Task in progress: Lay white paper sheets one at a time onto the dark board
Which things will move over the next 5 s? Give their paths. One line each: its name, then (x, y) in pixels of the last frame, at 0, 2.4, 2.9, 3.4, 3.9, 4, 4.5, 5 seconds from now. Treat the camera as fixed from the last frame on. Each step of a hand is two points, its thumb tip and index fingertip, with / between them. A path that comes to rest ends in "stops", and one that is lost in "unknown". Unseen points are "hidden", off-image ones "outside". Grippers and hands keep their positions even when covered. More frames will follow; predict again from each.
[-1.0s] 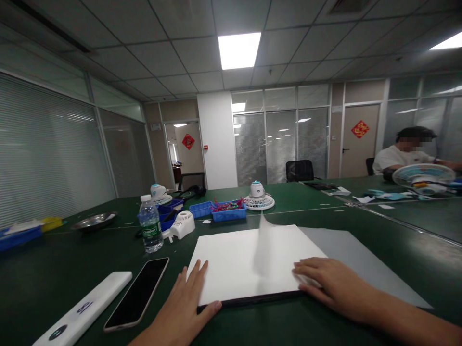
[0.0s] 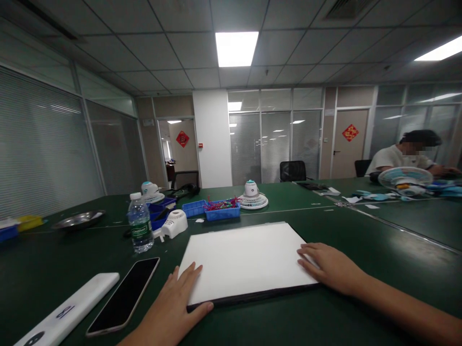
dark glossy board: (249, 275) (339, 272) (301, 269) (279, 269) (257, 270) stops
white paper sheet: (247, 259) (330, 233) (322, 223) (337, 226) stops
translucent paper sheet: (251, 259) (368, 244) (339, 227) (329, 238) (312, 257) (292, 261) (250, 261) (256, 261)
translucent paper sheet: hidden hidden hidden hidden hidden hidden (359, 230) (382, 237)
left hand: (213, 303)/(200, 268) (301, 253)/(308, 244) (255, 295)/(265, 274) unknown
right hand: (301, 261)/(299, 254) (321, 251)/(317, 237) (347, 245)/(340, 237) unknown

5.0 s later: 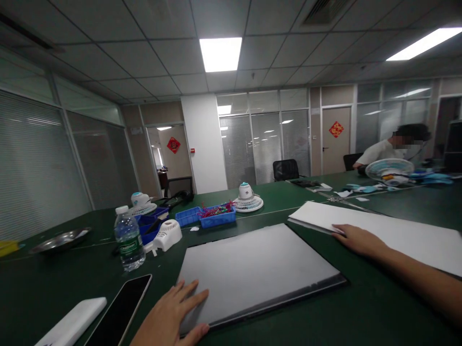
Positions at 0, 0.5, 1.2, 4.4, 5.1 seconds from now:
white paper sheet: (375, 231) (375, 231) (375, 231) (273, 265) (259, 273)
translucent paper sheet: (375, 231) (351, 245) (281, 274) hidden hidden
left hand: (208, 324)/(207, 290) (203, 329)/(204, 298) (206, 336)/(198, 288) unknown
right hand: (336, 233)/(335, 226) (317, 244)/(304, 236) (298, 284)/(284, 268) (305, 253)/(298, 245) (306, 254)/(303, 241)

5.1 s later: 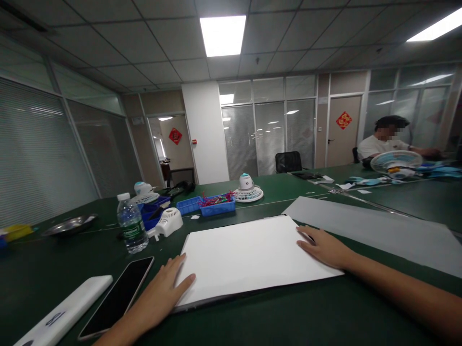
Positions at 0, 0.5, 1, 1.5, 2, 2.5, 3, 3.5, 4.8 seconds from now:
translucent paper sheet: (375, 228) (383, 229) (388, 233) (352, 240) (296, 251) (268, 250) (253, 257) (246, 257) (245, 257)
left hand: (194, 273)/(185, 254) (197, 297)/(198, 261) (197, 299)/(196, 263) (198, 301)/(195, 263) (196, 306)/(191, 264) (196, 313)/(193, 265) (194, 316)/(195, 262) (196, 313)/(195, 266) (190, 327)/(200, 266)
right hand: (300, 241)/(298, 229) (315, 227)/(317, 219) (322, 223)/(327, 220) unknown

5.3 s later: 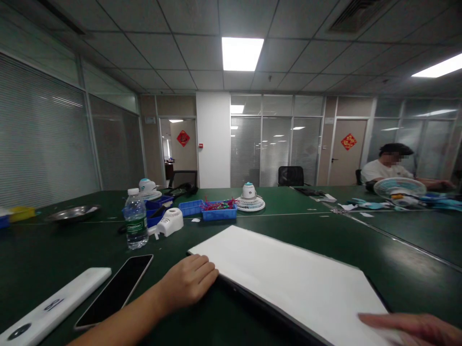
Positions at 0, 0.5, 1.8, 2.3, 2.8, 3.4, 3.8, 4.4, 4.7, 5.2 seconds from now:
dark glossy board: (291, 281) (347, 294) (290, 287) (246, 266) (246, 274) stops
white paper sheet: (302, 265) (363, 266) (377, 249) (377, 249) (377, 249) (377, 249) (391, 257) (264, 262) (257, 261) (252, 263)
translucent paper sheet: (301, 264) (363, 265) (377, 248) (370, 240) (326, 248) (245, 263) (192, 256) (192, 256) (192, 256) hidden

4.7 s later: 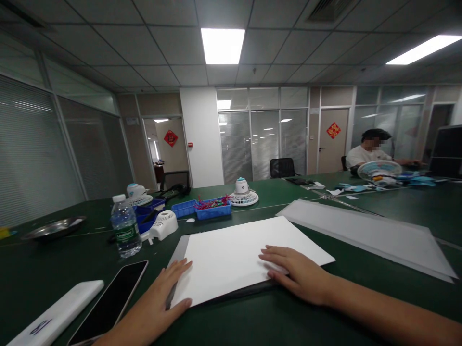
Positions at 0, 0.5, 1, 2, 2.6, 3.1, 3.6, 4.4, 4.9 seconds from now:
white paper sheet: (249, 255) (245, 257) (239, 259) stops
translucent paper sheet: (368, 247) (368, 247) (368, 247) (368, 247) (368, 247) (368, 247) (370, 237) (281, 253) (260, 254)
translucent paper sheet: (366, 232) (366, 232) (367, 231) (301, 250) (257, 255) (243, 257) (240, 259) hidden hidden
left hand: (186, 299)/(189, 263) (183, 292)/(192, 266) (183, 288)/(192, 267) (186, 298)/(189, 262) (186, 301)/(193, 268) (185, 302)/(193, 273) (189, 305)/(195, 274) (188, 312)/(191, 268) (188, 313)/(194, 270)
right hand: (272, 276)/(260, 257) (273, 288)/(261, 264) (301, 230)/(298, 219) (277, 264)/(269, 262) (272, 279)/(264, 267) (275, 286)/(258, 269) (315, 230)/(318, 223) (270, 282)/(261, 265) (274, 289)/(262, 264)

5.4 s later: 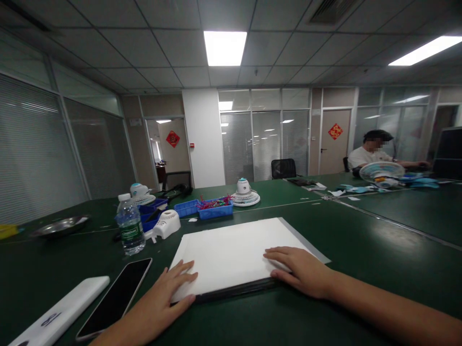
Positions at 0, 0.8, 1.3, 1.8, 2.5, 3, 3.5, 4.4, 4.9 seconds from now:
dark glossy board: (244, 265) (244, 265) (244, 265) (246, 257) (266, 295) (268, 298) (321, 280) (287, 267) (247, 255)
white paper sheet: (242, 254) (242, 254) (242, 254) (244, 245) (240, 258) (276, 266) (342, 249) (355, 222) (355, 222)
translucent paper sheet: (253, 252) (243, 256) (243, 254) (245, 245) (246, 258) (284, 266) (346, 249) (353, 220) (347, 222)
left hand: (193, 299)/(198, 276) (191, 309)/(196, 268) unknown
right hand: (273, 274)/(264, 256) (290, 243)/(297, 235) (291, 230)/(292, 236) (297, 224)/(292, 216) (303, 254)/(304, 250) unknown

